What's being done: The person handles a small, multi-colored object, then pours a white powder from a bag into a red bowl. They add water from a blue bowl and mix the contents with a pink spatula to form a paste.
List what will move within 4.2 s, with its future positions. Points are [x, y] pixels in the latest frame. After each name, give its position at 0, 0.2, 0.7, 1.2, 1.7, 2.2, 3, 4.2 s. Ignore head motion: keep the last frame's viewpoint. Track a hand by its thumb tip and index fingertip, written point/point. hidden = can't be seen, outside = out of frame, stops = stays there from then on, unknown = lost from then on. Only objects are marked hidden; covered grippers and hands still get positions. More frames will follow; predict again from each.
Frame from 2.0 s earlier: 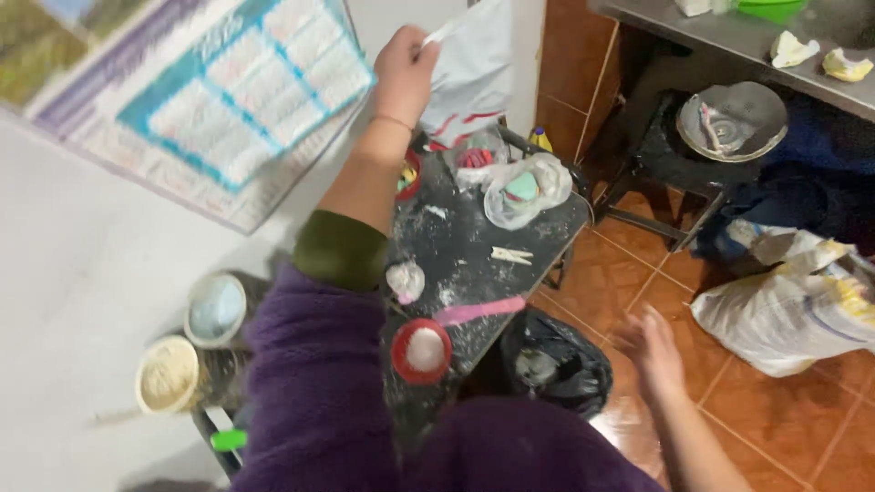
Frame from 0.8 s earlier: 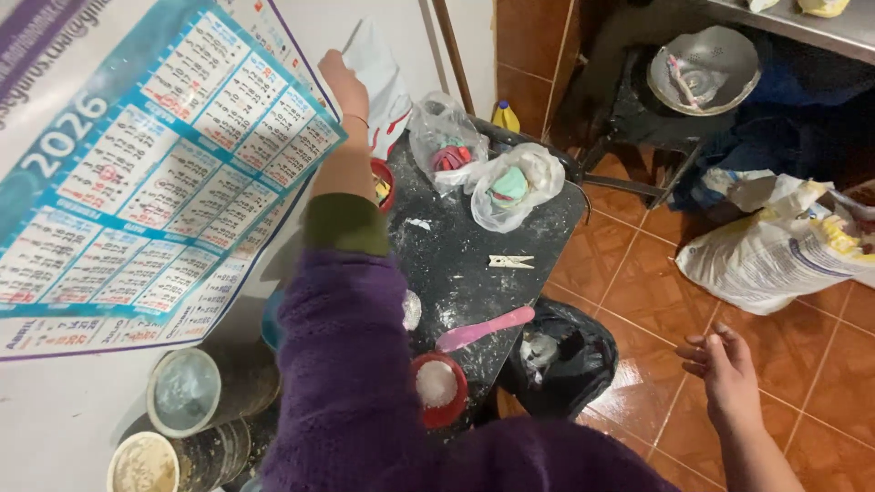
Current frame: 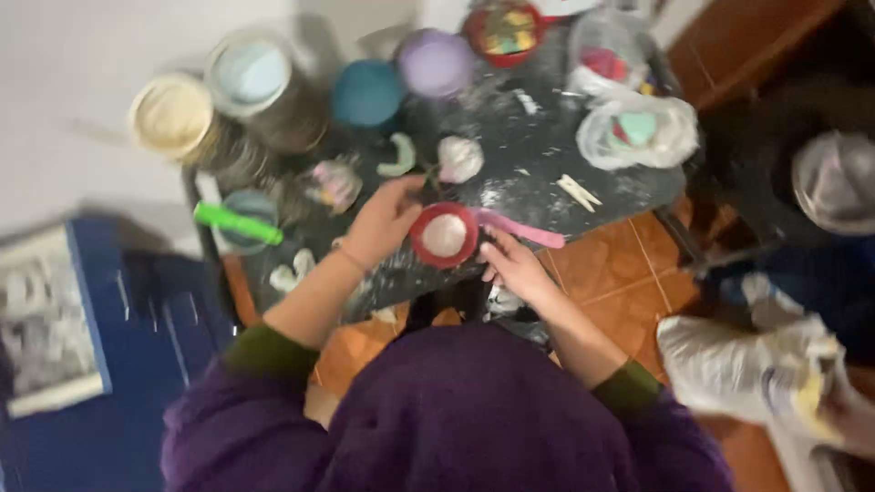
red mixing bowl: [444, 235] [426, 245] [272, 267] [164, 262] [214, 243] [289, 265] [289, 287] [230, 283]
blue bowl: [368, 93] [368, 93] [368, 93] [342, 100] [350, 148] [387, 227] [366, 242] [353, 141]
left hand: [415, 210]/[421, 184] [393, 278]/[391, 257] [302, 264]/[326, 247] [220, 270]/[252, 253] [265, 246]/[294, 228] [335, 251]/[364, 231] [335, 263]/[365, 241] [296, 266]/[326, 244]
right hand: [485, 249]/[482, 232] [462, 242]/[457, 241] [388, 207]/[389, 219] [347, 138]/[364, 125] [374, 200]/[388, 177] [419, 286]/[437, 262] [411, 299]/[423, 274] [381, 180]/[397, 166]

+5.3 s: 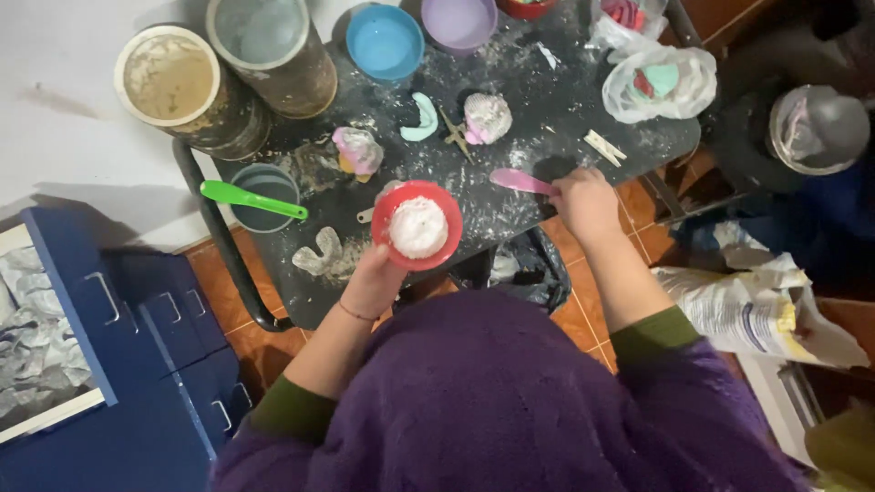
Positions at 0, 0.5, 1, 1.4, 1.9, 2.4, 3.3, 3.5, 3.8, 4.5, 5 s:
red mixing bowl: [417, 225] [463, 203] [502, 206] [501, 205] [489, 202] [484, 200] [483, 204] [481, 204] [486, 207] [471, 205] [446, 193]
pink spatula: [540, 187] [575, 192] [516, 219] [505, 213] [496, 212] [485, 227] [475, 235] [486, 219] [484, 226] [474, 236] [476, 214]
left hand: [382, 245]/[412, 211] [424, 197]/[461, 178] [457, 189]/[502, 180] [459, 182]/[497, 171] [446, 178]/[489, 168] [445, 175]/[487, 170] [446, 176]/[487, 173] [441, 175]/[483, 170] [450, 175]/[489, 174] [435, 174]/[474, 173] [403, 179]/[437, 162]
right hand: [555, 204]/[556, 193] [597, 210]/[609, 196] [561, 211]/[563, 213] [541, 201]/[545, 206] [544, 213]/[549, 215] [519, 224]/[522, 224] [502, 214]/[511, 215] [530, 210]/[536, 212] [513, 204]/[518, 204] [510, 231]/[515, 232] [484, 208]/[510, 181]

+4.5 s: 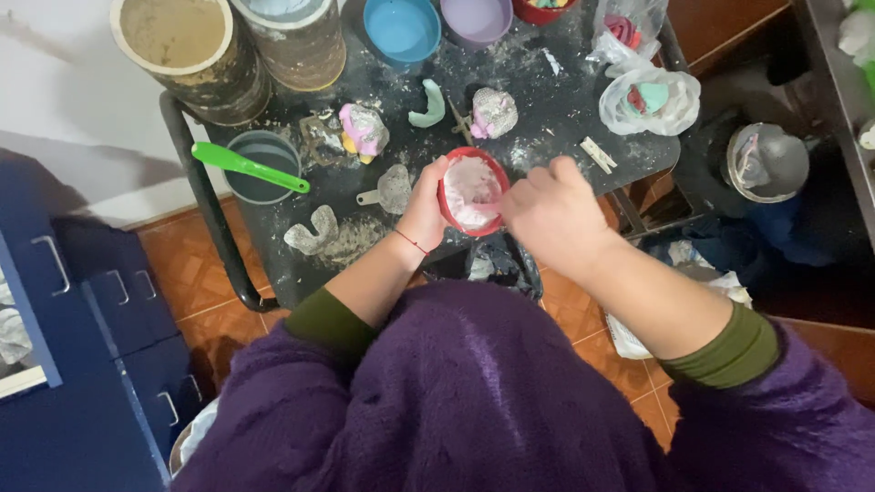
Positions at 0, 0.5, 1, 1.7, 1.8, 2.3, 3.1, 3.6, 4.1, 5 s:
red mixing bowl: [473, 191] [449, 178] [375, 191] [379, 176] [394, 176] [449, 189] [451, 190] [446, 192] [446, 193] [428, 197]
blue bowl: [402, 27] [402, 27] [402, 27] [430, 66] [446, 87] [506, 129] [506, 133] [500, 133] [499, 131] [473, 89]
pink spatula: [492, 208] [488, 194] [438, 204] [441, 194] [456, 199] [508, 222] [510, 223] [507, 224] [504, 224] [487, 230]
left hand: [442, 158]/[478, 161] [409, 159]/[443, 147] [328, 184]/[357, 157] [330, 173]/[357, 143] [347, 170]/[377, 143] [409, 168]/[439, 151] [408, 171]/[438, 152] [406, 169]/[445, 153] [405, 171]/[442, 151] [382, 182]/[423, 165]
right hand: [517, 212]/[522, 214] [488, 193]/[514, 170] [423, 90]/[427, 54] [458, 126]/[474, 111] [474, 148]/[489, 128] [522, 198]/[542, 170] [523, 200]/[545, 171] [521, 200]/[542, 171] [519, 199]/[541, 169] [501, 137]/[511, 123]

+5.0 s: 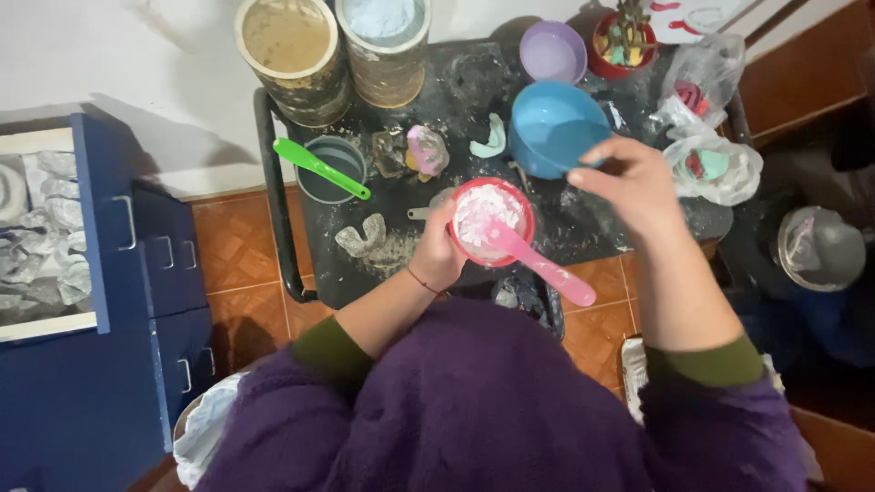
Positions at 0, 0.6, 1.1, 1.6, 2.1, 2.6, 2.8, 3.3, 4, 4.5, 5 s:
red mixing bowl: [489, 221] [425, 223] [478, 202] [544, 234] [552, 236] [552, 237] [545, 227] [546, 222] [551, 216] [545, 210] [552, 211]
blue bowl: [559, 130] [478, 61] [477, 52] stops
pink spatula: [541, 265] [478, 250] [510, 228] [583, 223] [587, 230] [583, 234] [579, 253] [585, 246] [569, 250] [580, 247] [585, 237]
left hand: [450, 200]/[490, 190] [382, 210]/[418, 193] [440, 179]/[470, 168] [528, 197]/[555, 198] [538, 195]/[563, 209] [542, 195]/[564, 207] [534, 188]/[557, 199] [537, 190]/[560, 189] [540, 186]/[559, 174] [538, 185]/[553, 172] [549, 189]/[563, 175]
right hand: [573, 178]/[586, 167] [470, 98]/[483, 94] [514, 246]/[540, 246] [609, 236]/[616, 239] [598, 245]/[622, 254] [590, 246]/[613, 254] [577, 260]/[606, 274] [586, 248]/[610, 267] [576, 270]/[593, 276] [572, 245]/[597, 273] [585, 238]/[612, 259]

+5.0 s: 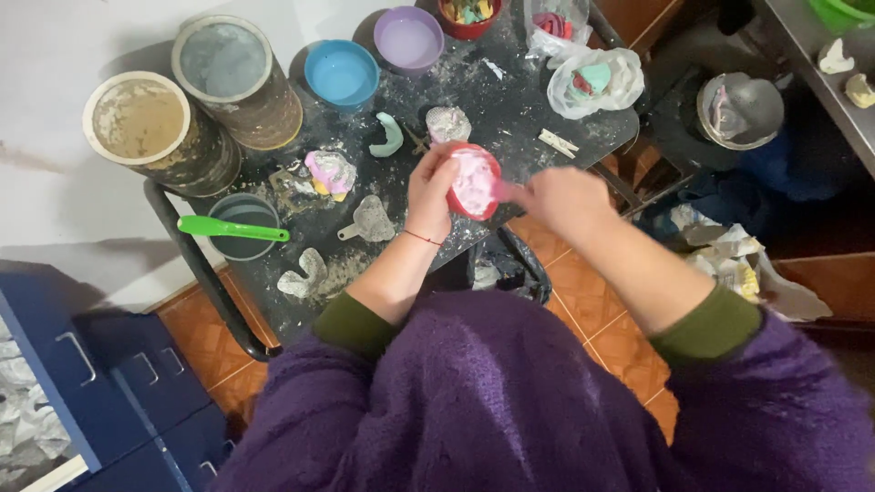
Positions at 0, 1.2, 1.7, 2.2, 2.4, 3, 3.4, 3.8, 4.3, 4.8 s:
red mixing bowl: [472, 182] [495, 189] [470, 172] [481, 177] [479, 176] [475, 164] [479, 171] [496, 181] [499, 175] [481, 171]
pink spatula: [509, 191] [520, 157] [499, 201] [501, 169] [486, 194] [483, 195] [515, 166] [528, 142] [532, 147] [493, 207]
left hand: [459, 163]/[467, 146] [484, 174]/[495, 144] [452, 147]/[453, 137] [450, 159]/[463, 143] [457, 159]/[459, 142] [457, 153]/[454, 130] [462, 159]/[468, 136] [488, 155]/[490, 139] [476, 153]/[476, 142] [463, 164]/[456, 137]
right hand: [509, 192]/[542, 200] [548, 167]/[548, 158] [504, 212]/[508, 209] [527, 214]/[515, 167] [505, 242]/[494, 201] [492, 230]/[478, 199] [525, 169]/[531, 171] [545, 150]/[545, 138] [563, 159]/[559, 151] [501, 211]/[489, 222]

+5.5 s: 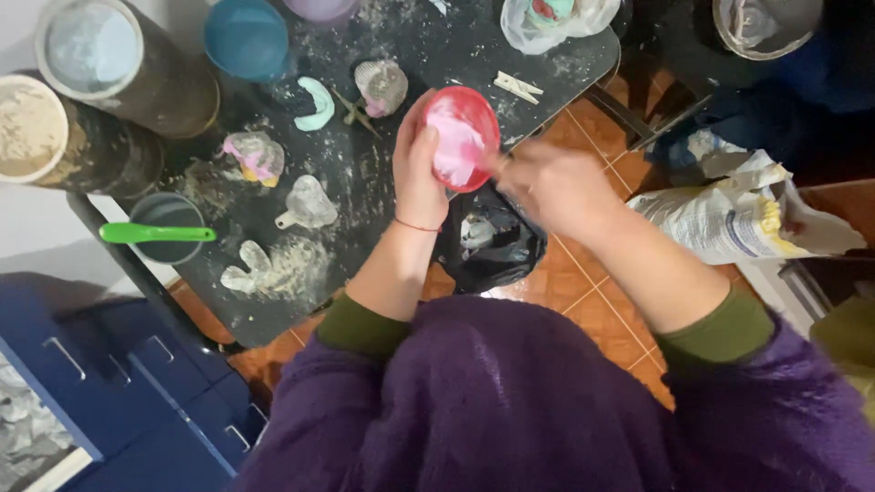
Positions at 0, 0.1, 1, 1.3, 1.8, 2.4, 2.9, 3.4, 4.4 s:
red mixing bowl: [458, 139] [464, 148] [420, 163] [402, 156] [374, 145] [472, 125] [497, 124] [485, 127] [482, 120]
pink spatula: [483, 159] [485, 142] [437, 131] [428, 140] [422, 165] [487, 148] [518, 134] [528, 115] [521, 120]
left hand: [430, 139]/[427, 100] [435, 140]/[438, 108] [404, 149]/[415, 105] [370, 180]/[374, 109] [352, 132]/[352, 95] [452, 109]/[451, 78] [480, 105]/[489, 65] [474, 118]/[480, 72] [466, 111]/[452, 72]
right hand: [498, 196]/[475, 176] [518, 171]/[491, 146] [483, 156]/[458, 122] [477, 158]/[456, 134] [436, 183]/[441, 175] [511, 190]/[494, 145] [550, 170]/[520, 133] [549, 123]/[550, 111] [535, 145]/[544, 133]

